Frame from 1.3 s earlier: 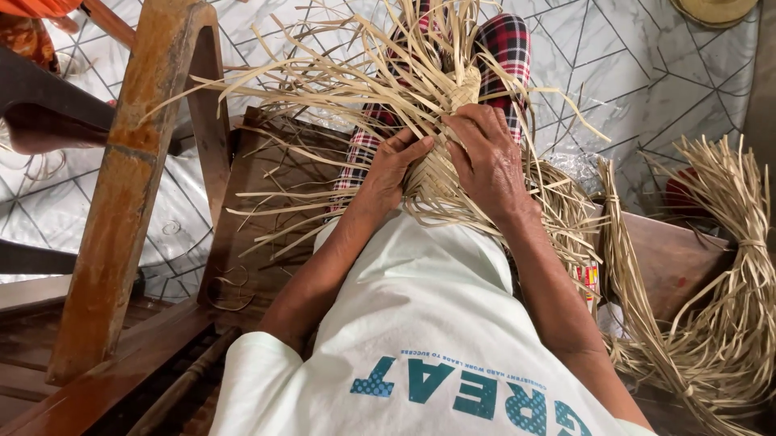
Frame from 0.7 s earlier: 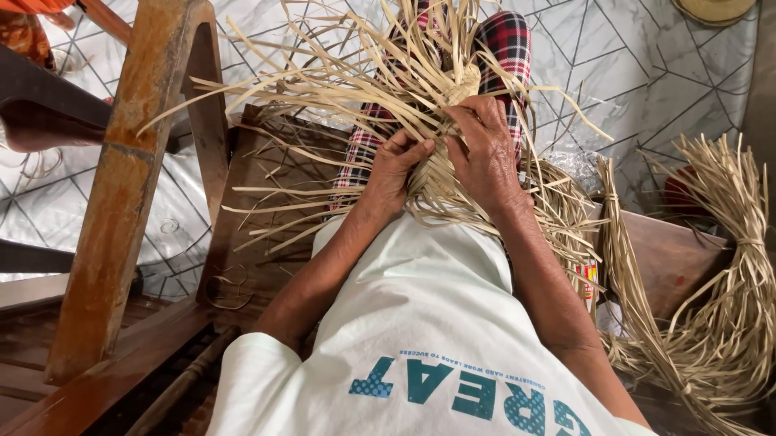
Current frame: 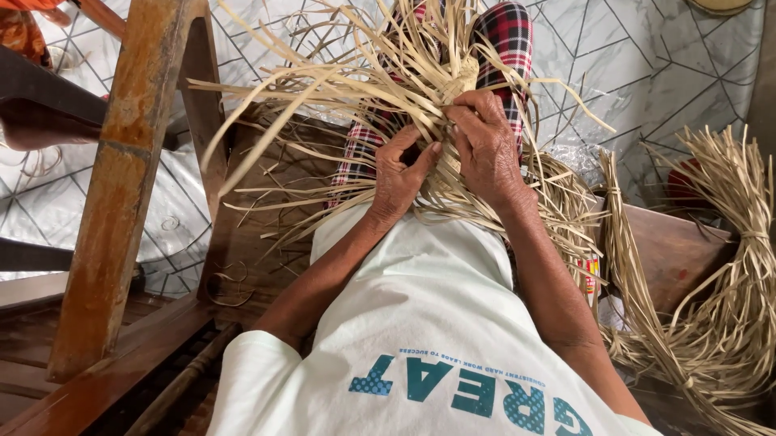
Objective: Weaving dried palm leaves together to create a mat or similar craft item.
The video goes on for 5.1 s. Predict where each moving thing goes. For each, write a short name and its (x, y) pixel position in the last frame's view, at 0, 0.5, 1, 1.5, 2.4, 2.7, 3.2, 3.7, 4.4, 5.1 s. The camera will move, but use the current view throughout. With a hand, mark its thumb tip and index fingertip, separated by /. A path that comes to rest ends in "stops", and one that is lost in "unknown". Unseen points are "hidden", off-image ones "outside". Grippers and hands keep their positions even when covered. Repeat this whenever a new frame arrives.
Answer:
partly woven palm leaf piece: (441, 126) (445, 124) (449, 127) (465, 128) (456, 125) (450, 128) (448, 119) (472, 110) (485, 110) (478, 93)
left hand: (447, 141)/(438, 118) (454, 145)/(430, 86) (448, 136)/(430, 85) (456, 132)/(428, 74) (448, 131)/(395, 74) (406, 134)/(411, 106) (432, 99)/(422, 63) (429, 105)/(416, 63) (364, 164)/(346, 124) (463, 119)/(440, 58)
right hand: (457, 122)/(443, 114) (457, 128)/(453, 119) (447, 143)/(455, 136) (344, 289)/(335, 287) (479, 98)/(477, 74) (496, 87)/(479, 74) (474, 131)/(463, 125) (428, 164)/(430, 165) (577, 47)/(543, 37) (517, 47)/(539, 35)

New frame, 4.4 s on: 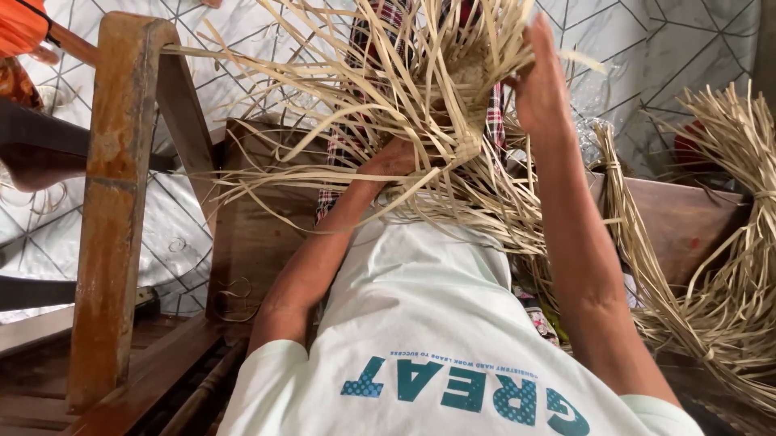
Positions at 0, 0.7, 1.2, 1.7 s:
partly woven palm leaf piece: (458, 103) (448, 87) (475, 84) (457, 126)
left hand: (346, 171)/(323, 133) (433, 117)/(400, 58) (479, 101)/(483, 103) (512, 177)/(509, 139)
right hand: (541, 28)/(509, 20) (483, 34)/(508, 18) (503, 42)/(509, 45) (532, 148)/(511, 115)

